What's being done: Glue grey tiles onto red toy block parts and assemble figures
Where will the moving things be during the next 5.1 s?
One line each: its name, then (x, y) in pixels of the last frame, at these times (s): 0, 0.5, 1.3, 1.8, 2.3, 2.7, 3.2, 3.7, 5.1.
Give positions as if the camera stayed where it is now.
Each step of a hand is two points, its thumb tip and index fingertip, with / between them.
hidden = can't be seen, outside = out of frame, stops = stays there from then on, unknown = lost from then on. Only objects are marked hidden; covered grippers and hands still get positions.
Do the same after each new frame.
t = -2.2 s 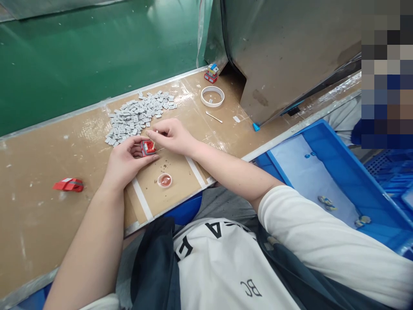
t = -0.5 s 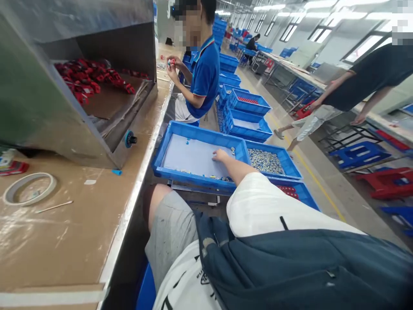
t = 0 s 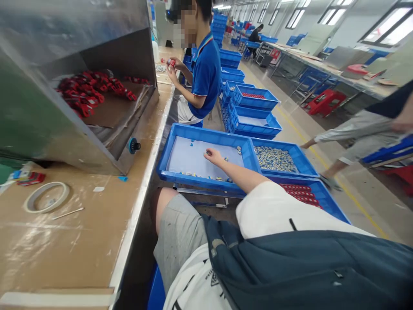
grey, yellow and blue toy top piece: (208, 152) (59, 274) outside outside outside outside outside outside outside
right hand: (202, 156)/(203, 152) (60, 303)/(50, 274) outside outside outside outside outside outside outside

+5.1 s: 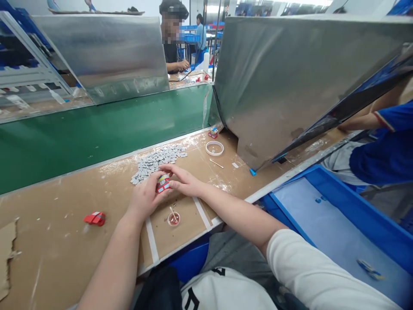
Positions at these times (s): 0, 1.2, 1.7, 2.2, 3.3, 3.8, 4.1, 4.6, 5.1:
red toy block body: (164, 185) (161, 175) (161, 173) (164, 175) (153, 177) (158, 187) (157, 195) stops
grey, yellow and blue toy top piece: (163, 179) hidden hidden hidden (154, 169) (160, 179) (159, 185) stops
left hand: (171, 187)/(164, 175) (166, 169)/(161, 169) unknown
right hand: (166, 184)/(157, 168) (153, 191)/(151, 164) (156, 193)/(151, 165) (158, 195)/(154, 161) (156, 191)/(161, 161) (157, 194)/(162, 181) (158, 203)/(159, 186) stops

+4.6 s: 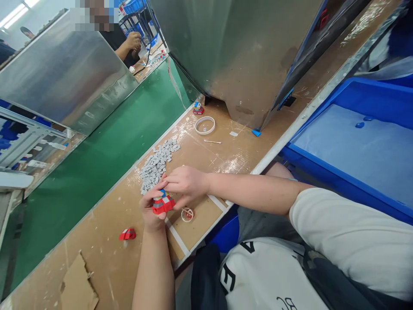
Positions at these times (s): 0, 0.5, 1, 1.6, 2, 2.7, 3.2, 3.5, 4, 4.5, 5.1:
red toy block body: (163, 204) (164, 203) (163, 203) (165, 201) (165, 201) (160, 187) (165, 175) (162, 171) (159, 172) (153, 135) (150, 108)
grey, yellow and blue toy top piece: (161, 195) (162, 194) (162, 193) (163, 192) (163, 193) (157, 179) (161, 169) (158, 165) (154, 161) (151, 131) (147, 104)
left hand: (164, 216)/(159, 197) (164, 215)/(161, 195) (164, 215)/(160, 194) (165, 214)/(162, 194) (165, 213)/(162, 193) (155, 197)/(149, 174) (157, 187)/(149, 169) (159, 179)/(144, 168) (148, 179)/(138, 172) (150, 184)/(144, 178) (152, 183)/(152, 179)
right hand: (167, 209)/(162, 192) (168, 209)/(163, 192) (168, 208)/(164, 191) (168, 205)/(166, 191) (168, 204)/(163, 191) (163, 189)/(158, 178) (165, 181)/(161, 170) (158, 185)/(158, 171) (132, 180)/(147, 179) (145, 145)/(144, 139) (141, 130)/(147, 130)

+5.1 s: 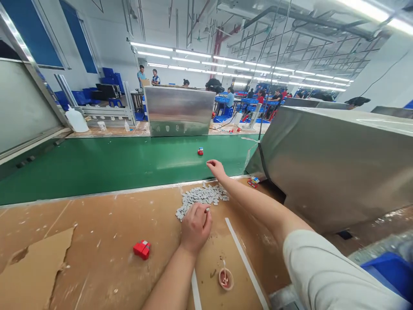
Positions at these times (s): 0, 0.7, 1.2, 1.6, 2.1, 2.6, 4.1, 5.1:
red toy block body: (142, 249) (177, 235) (204, 224) (211, 231) (206, 234) (207, 230) (207, 231) (202, 233)
thin glue applicator stick: (225, 270) (224, 264) (227, 268) (235, 252) (232, 252) (230, 250) (223, 239) (227, 270)
left hand: (207, 211)/(211, 208) (166, 235)/(156, 230) (207, 228)/(196, 216) (219, 244)/(204, 222) (217, 238)/(205, 227) (216, 237)/(206, 220) (217, 237)/(203, 223) (213, 231)/(201, 222)
right hand: (206, 162)/(207, 164) (220, 253)/(233, 251) (223, 267)/(237, 261) (232, 239)/(242, 241) (234, 239)/(240, 242) (228, 235)/(241, 239) (223, 226)/(238, 234) (227, 199)/(225, 200)

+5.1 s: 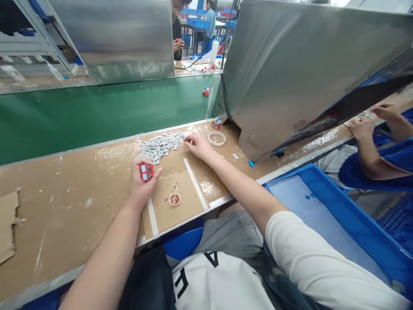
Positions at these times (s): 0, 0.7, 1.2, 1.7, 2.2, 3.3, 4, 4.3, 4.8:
red toy block body: (146, 172) (147, 173) (138, 175) (133, 172) (131, 173) (111, 155) (155, 162) stops
small grey tile: hidden hidden (171, 158) hidden hidden hidden (166, 155) (164, 158) (162, 158)
left hand: (160, 169)/(149, 165) (161, 169)/(152, 166) (153, 168)/(139, 166) (149, 167)/(133, 166) (149, 169)/(134, 168) (136, 149)/(114, 145) (164, 163)/(155, 156) (165, 165)/(157, 157) (168, 164)/(158, 156)
right hand: (184, 144)/(183, 145) (178, 145)/(177, 148) (170, 158)/(169, 159) (169, 165)/(168, 168) (170, 166)/(169, 170) (169, 165)/(168, 169) (166, 156)/(166, 155) (165, 159)/(163, 159) (165, 159)/(162, 161)

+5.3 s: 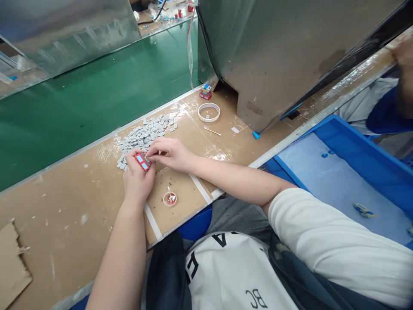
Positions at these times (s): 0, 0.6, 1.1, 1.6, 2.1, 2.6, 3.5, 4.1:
red toy block body: (143, 161) (144, 165) (144, 166) (142, 167) (142, 173) (145, 173) (142, 164) (144, 159)
small grey tile: (147, 158) (148, 161) (148, 163) (147, 165) (146, 170) (149, 171) (147, 163) hidden
left hand: (154, 161)/(141, 154) (154, 165)/(143, 157) (154, 167)/(143, 158) (155, 167)/(144, 158) (153, 171)/(144, 163) (154, 172)/(148, 163) (153, 167)/(145, 157) (157, 165)/(147, 151)
right hand: (148, 157)/(148, 160) (148, 162)/(154, 165) (147, 163)/(151, 166) (146, 166)/(151, 169) (145, 173)/(151, 174) (147, 172)/(153, 174) (149, 166)/(158, 165) (166, 195)/(178, 187)

